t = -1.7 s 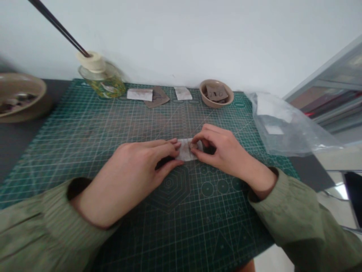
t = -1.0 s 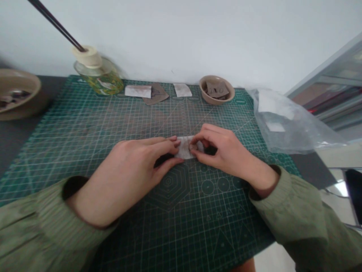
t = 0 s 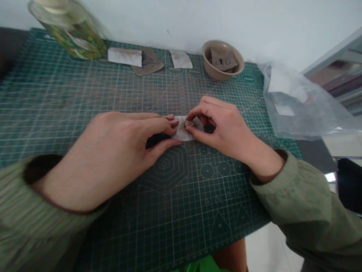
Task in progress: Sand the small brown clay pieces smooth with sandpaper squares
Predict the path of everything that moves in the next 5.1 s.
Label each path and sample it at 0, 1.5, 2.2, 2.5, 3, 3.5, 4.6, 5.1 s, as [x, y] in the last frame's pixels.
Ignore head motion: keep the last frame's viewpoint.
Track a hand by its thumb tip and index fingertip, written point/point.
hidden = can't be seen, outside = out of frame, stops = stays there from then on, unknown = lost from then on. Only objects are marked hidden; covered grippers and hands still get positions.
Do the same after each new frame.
small brown clay piece: [189, 125] [187, 123] [192, 128] [192, 132] [194, 135] [195, 139] [197, 141] [197, 142]
left hand: [180, 141]/[179, 134] [181, 145]/[182, 131] [184, 140]/[191, 123] [186, 144]/[191, 126] [188, 134]/[188, 129] [194, 154]/[191, 132] [193, 155]/[194, 137] [192, 157]/[192, 139]
right hand: [190, 128]/[190, 126] [188, 126]/[188, 122] [194, 150]/[193, 122] [196, 153]/[193, 122] [197, 156]/[194, 125] [201, 161]/[198, 127] [202, 163]/[197, 129] [203, 164]/[197, 130]

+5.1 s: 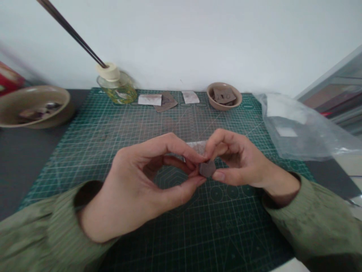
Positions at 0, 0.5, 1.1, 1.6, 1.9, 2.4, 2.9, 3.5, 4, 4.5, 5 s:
small brown clay piece: [207, 168] [208, 169] [207, 169] [203, 148] [199, 151] [199, 150] [197, 153] [197, 153] [201, 149] [204, 151] [205, 153]
left hand: [204, 181]/[203, 168] [203, 179]/[203, 167] [203, 180]/[202, 167] [189, 164]/[197, 148] [190, 163]/[195, 153] [191, 164]/[194, 150] stops
right hand: [213, 187]/[207, 159] [212, 188]/[207, 160] [213, 188]/[207, 159] [206, 155]/[206, 149] [201, 154]/[202, 149] [200, 153]/[201, 149] [199, 156]/[199, 153] [198, 156]/[198, 154] [201, 153]/[201, 150] [205, 154]/[205, 150] [206, 157]/[205, 154]

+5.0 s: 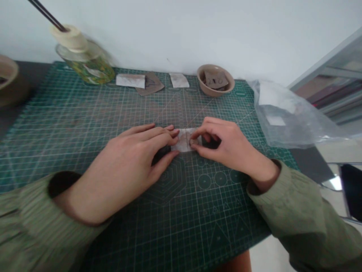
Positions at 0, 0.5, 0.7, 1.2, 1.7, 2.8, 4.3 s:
small brown clay piece: [193, 141] [188, 132] [188, 141] [192, 153] [194, 157] [191, 149] [188, 146]
left hand: [177, 155]/[180, 140] [183, 152]/[183, 131] [183, 153]/[183, 135] [183, 163]/[185, 147] [189, 169]/[185, 159] [184, 160]/[183, 150] [182, 154]/[183, 144]
right hand: [194, 146]/[193, 143] [188, 142]/[188, 132] [190, 156]/[189, 135] [195, 172]/[193, 143] [198, 177]/[196, 146] [193, 165]/[189, 140] [191, 156]/[188, 138]

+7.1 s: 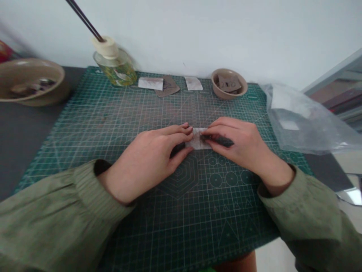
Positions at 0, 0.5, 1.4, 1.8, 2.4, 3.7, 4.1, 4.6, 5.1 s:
small brown clay piece: [204, 138] [203, 139] [205, 139] [201, 138] [201, 138] [212, 148] [213, 149] [213, 151] [205, 138]
left hand: [190, 150]/[195, 139] [190, 149]/[196, 138] [190, 150]/[195, 138] [190, 149]/[195, 138] [191, 149]/[195, 138] [207, 158]/[203, 145] [208, 158]/[203, 147] [209, 158]/[202, 146] [190, 151]/[195, 140]
right hand: [208, 140]/[201, 138] [207, 142]/[200, 142] [206, 143]/[201, 139] [208, 142]/[201, 142] [208, 142]/[202, 142] [210, 161]/[213, 139] [211, 164]/[215, 141] [212, 160]/[214, 141] [210, 141]/[204, 139]

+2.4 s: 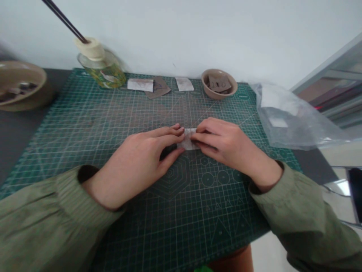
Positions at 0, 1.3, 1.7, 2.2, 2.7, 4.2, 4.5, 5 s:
small brown clay piece: [193, 139] [201, 149] [202, 150] [202, 152] [198, 139] [198, 140] [196, 139] [198, 131]
left hand: [184, 151]/[188, 139] [197, 159]/[192, 147] [197, 160]/[192, 149] [198, 159]/[191, 148] [183, 152]/[188, 141] [186, 152]/[189, 142] [185, 152]/[187, 140] [188, 151]/[191, 135]
right hand: [201, 143]/[195, 143] [200, 162]/[201, 141] [200, 166]/[203, 142] [201, 161]/[202, 143] [202, 142]/[197, 140] [201, 142]/[196, 143] [202, 142]/[197, 142] [200, 139]/[195, 126]

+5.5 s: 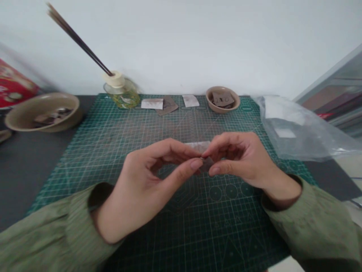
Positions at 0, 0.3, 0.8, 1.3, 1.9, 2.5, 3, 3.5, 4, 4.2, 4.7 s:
small brown clay piece: [206, 163] [208, 166] [209, 168] [210, 170] [209, 171] [208, 171] [208, 174] [209, 176] [208, 177] [207, 166] [207, 165]
left hand: [203, 165]/[200, 160] [207, 177]/[203, 166] [207, 181]/[202, 169] [209, 181]/[203, 170] [210, 182]/[202, 171] [209, 178]/[202, 172] [206, 184]/[202, 174] [207, 183]/[203, 176] [202, 185]/[205, 177] [206, 179]/[203, 165] [208, 176]/[207, 165]
right hand: [207, 179]/[205, 156] [208, 179]/[208, 158] [209, 182]/[209, 161] [210, 185]/[210, 163] [211, 186]/[209, 162] [209, 186]/[210, 169] [210, 188]/[215, 172] [209, 192]/[219, 176] [209, 192]/[217, 176] [208, 185]/[214, 164] [210, 178]/[210, 155]

